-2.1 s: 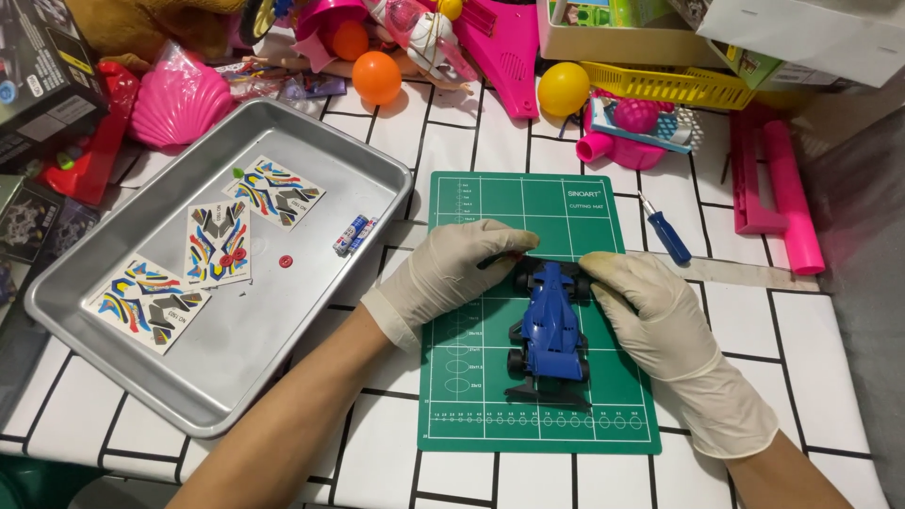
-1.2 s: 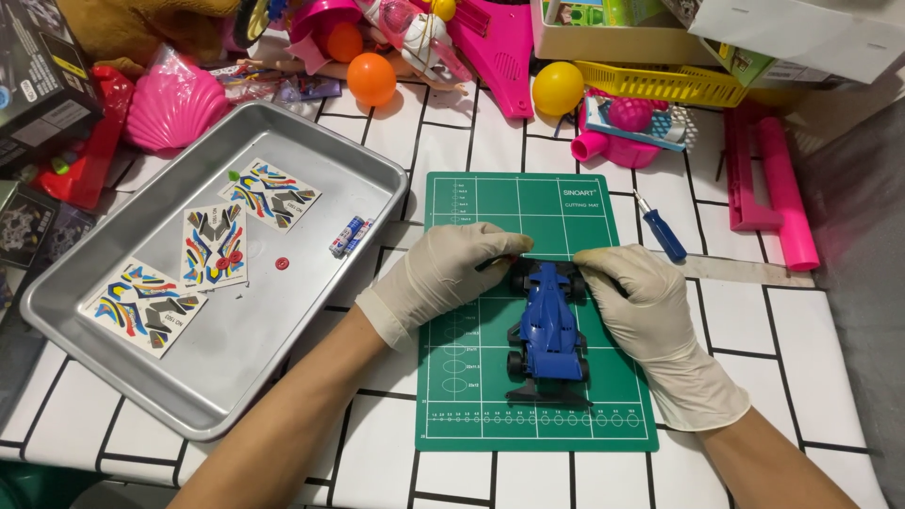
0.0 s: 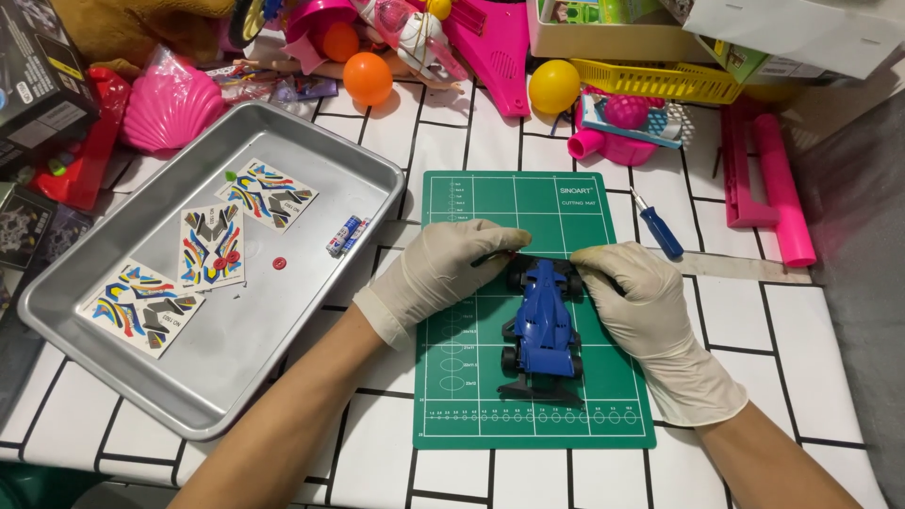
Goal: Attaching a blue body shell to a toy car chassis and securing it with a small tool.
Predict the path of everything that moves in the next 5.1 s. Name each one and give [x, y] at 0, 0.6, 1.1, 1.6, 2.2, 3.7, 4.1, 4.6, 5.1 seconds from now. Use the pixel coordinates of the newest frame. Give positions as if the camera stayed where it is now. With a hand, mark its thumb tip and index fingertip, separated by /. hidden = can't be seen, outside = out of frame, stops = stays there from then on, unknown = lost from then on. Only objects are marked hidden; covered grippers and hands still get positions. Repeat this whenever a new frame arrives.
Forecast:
small red roller: hidden hidden hidden hidden [496, 360] [498, 380] stops
left hand: [506, 256]/[527, 236] [505, 256]/[527, 235] [504, 254]/[525, 232] [494, 294]/[517, 279] [493, 357]/[526, 335] [491, 378]/[511, 331] [492, 375]/[512, 334] [494, 371]/[510, 333] [496, 297]/[504, 291]
right hand: [581, 262]/[574, 260] [580, 262]/[573, 261] [577, 260]/[575, 253] [576, 261]/[574, 256] [577, 260]/[574, 252] [543, 322]/[527, 304] [547, 325]/[541, 303] [551, 321]/[548, 293] [598, 266]/[596, 246]

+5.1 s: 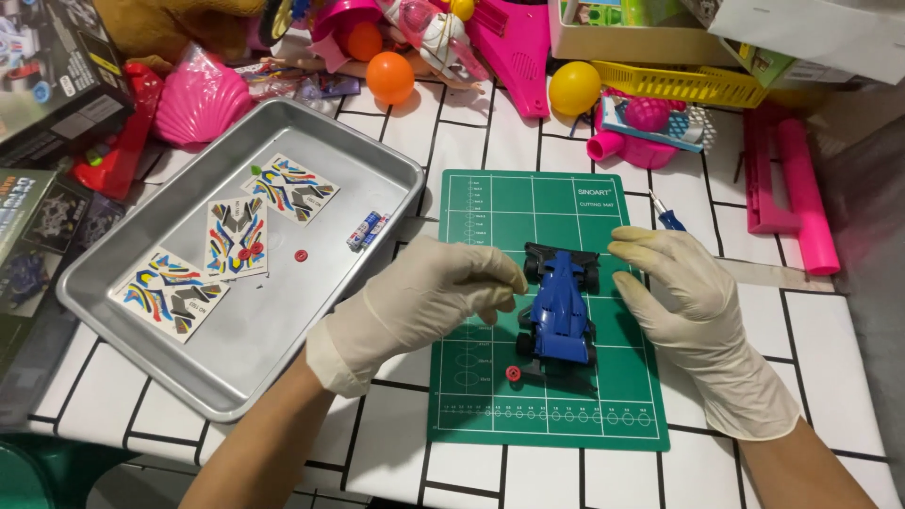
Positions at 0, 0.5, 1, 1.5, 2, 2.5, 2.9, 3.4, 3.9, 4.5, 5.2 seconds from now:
small red roller: [301, 254] [301, 254] [323, 247] [347, 239] [522, 241] [525, 241] [520, 235] [520, 237] [529, 244] stops
left hand: [513, 296]/[520, 291] [296, 259]/[306, 223] [293, 262]/[317, 249] [337, 247]/[357, 209] [516, 250]/[540, 213] [528, 248]/[544, 217] [527, 241]/[542, 206] [521, 245]/[539, 210] [530, 253]/[545, 219] [531, 253]/[546, 220] [519, 247]/[542, 214]
right hand: [614, 269]/[613, 250] [623, 259]/[626, 240] [631, 259]/[632, 242] [628, 260]/[630, 243] [630, 263]/[626, 250] [616, 266]/[613, 251] [607, 266]/[606, 249] stops

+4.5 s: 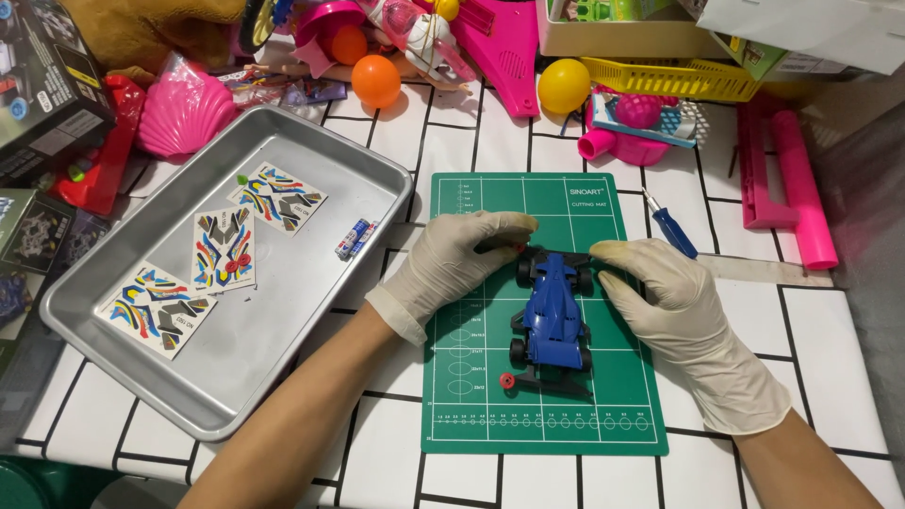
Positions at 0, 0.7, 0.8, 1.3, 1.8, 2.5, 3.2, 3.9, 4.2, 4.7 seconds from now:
small red roller: [245, 259] [245, 259] [245, 259] hidden hidden hidden [584, 273] [607, 250] [594, 250] [588, 253]
left hand: [523, 255]/[537, 222] [510, 250]/[533, 216] [503, 239]/[533, 204] [339, 204]/[344, 177] [243, 258]/[254, 236] [432, 249]/[436, 208] [583, 265]/[582, 227] [530, 229]/[533, 208] [528, 239]/[535, 219] [531, 244]/[539, 227]
right hand: [596, 271]/[593, 252] [599, 271]/[596, 252] [599, 270]/[599, 250] [609, 268]/[604, 249] [614, 265]/[607, 246] [605, 270]/[609, 247] [575, 285]/[598, 254] [602, 254]/[609, 221] [597, 255]/[597, 221] [596, 257]/[590, 223]

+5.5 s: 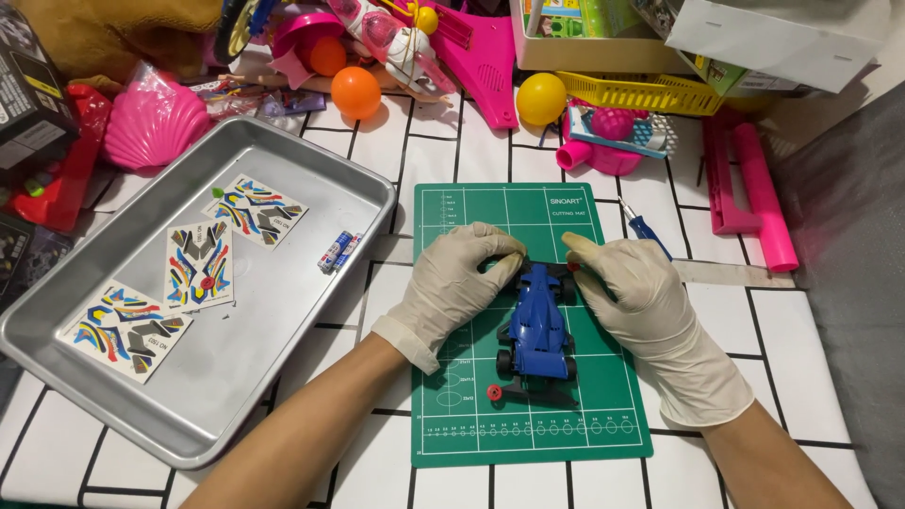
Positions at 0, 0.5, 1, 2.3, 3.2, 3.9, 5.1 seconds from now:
left hand: [521, 260]/[523, 253] [520, 261]/[522, 256] [547, 290]/[549, 259] [548, 295]/[545, 262] stops
right hand: [576, 264]/[571, 248] [572, 264]/[573, 250] [574, 266]/[572, 245] [572, 272]/[566, 238] [574, 269]/[566, 229] [575, 269]/[578, 217] [569, 277]/[567, 242]

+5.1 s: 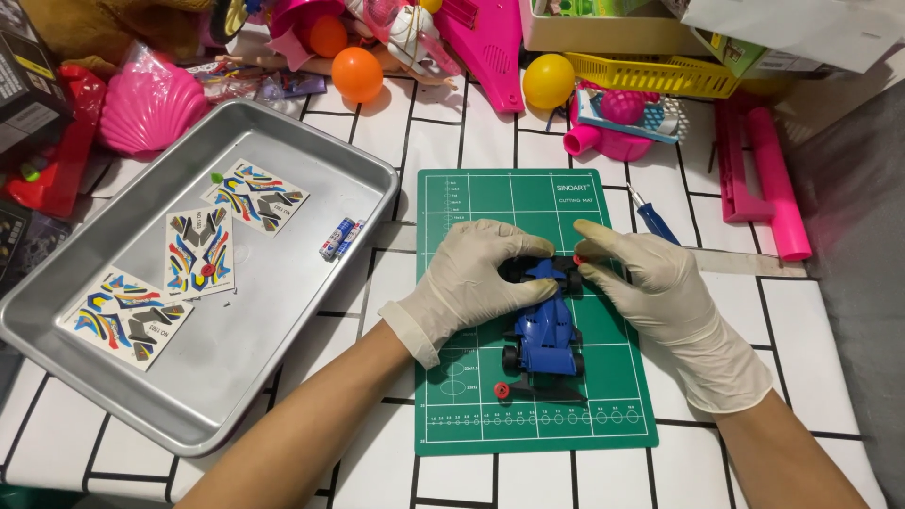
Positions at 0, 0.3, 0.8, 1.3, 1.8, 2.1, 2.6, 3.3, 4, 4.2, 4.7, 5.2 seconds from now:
small red roller: [208, 270] [208, 270] [208, 270] [208, 270] [208, 270] [208, 270] hidden hidden hidden [576, 275] [582, 290] [589, 308]
left hand: [552, 285]/[552, 253] [552, 283]/[552, 251] [553, 285]/[551, 251] [552, 285]/[551, 252] [553, 285]/[552, 250] [546, 253]/[551, 216] [227, 260]/[218, 243] [204, 271]/[218, 244] [540, 274]/[555, 246] [579, 274]/[588, 239] [589, 280]/[594, 249] [560, 294]/[562, 269]
right hand: [575, 265]/[574, 230] [586, 258]/[582, 229] [578, 260]/[576, 225] [587, 259]/[587, 223] [590, 258]/[591, 223] [613, 255]/[614, 221] [620, 255]/[622, 228] [617, 258]/[618, 237] [605, 283]/[612, 264] [588, 292]/[609, 266] [577, 293]/[595, 266] [585, 311]/[584, 285]

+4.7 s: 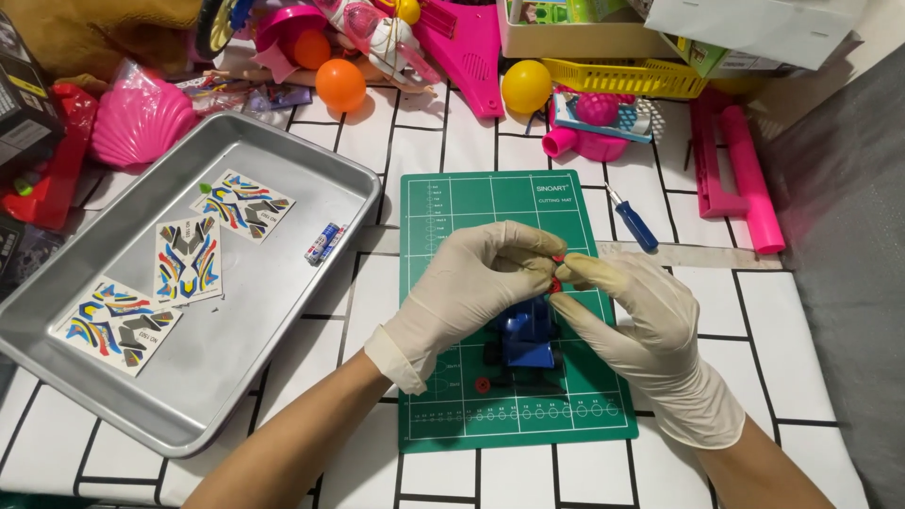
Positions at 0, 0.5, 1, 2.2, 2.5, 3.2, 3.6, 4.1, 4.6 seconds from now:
small red roller: [554, 286] [561, 304] [571, 386] [562, 386] stops
left hand: [563, 277]/[567, 247] [536, 292]/[539, 267] [520, 321]/[521, 302] stops
right hand: [550, 290]/[565, 262] [559, 307]/[556, 281] [572, 393]/[607, 389] [568, 385]/[590, 389] [571, 387]/[588, 392] [562, 386]/[575, 391] [571, 383]/[578, 383] [565, 391]/[571, 382] [571, 369]/[590, 364]

